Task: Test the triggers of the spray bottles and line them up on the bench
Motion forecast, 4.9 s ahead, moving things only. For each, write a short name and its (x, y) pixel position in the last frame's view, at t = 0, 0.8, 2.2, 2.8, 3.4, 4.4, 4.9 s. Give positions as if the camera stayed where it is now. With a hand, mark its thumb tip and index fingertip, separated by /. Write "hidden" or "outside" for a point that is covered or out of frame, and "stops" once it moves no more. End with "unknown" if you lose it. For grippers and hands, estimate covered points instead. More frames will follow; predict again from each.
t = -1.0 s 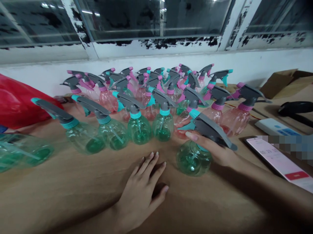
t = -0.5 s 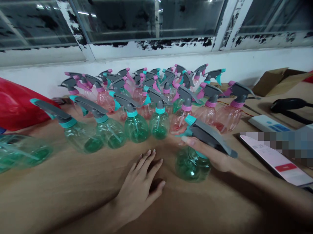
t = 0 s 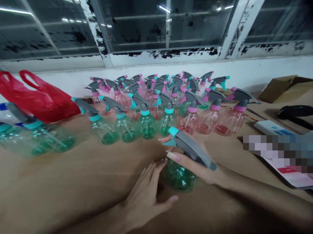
green spray bottle with grey and teal trigger: (182, 166) (63, 181) (75, 134) stops
green spray bottle with grey and teal trigger: (101, 126) (101, 126) (97, 139) (134, 166) (185, 156) hidden hidden
right hand: (167, 157)/(165, 144) outside/(18, 165) (71, 119)/(77, 113) (100, 168)/(110, 135) (172, 141)/(172, 132) unknown

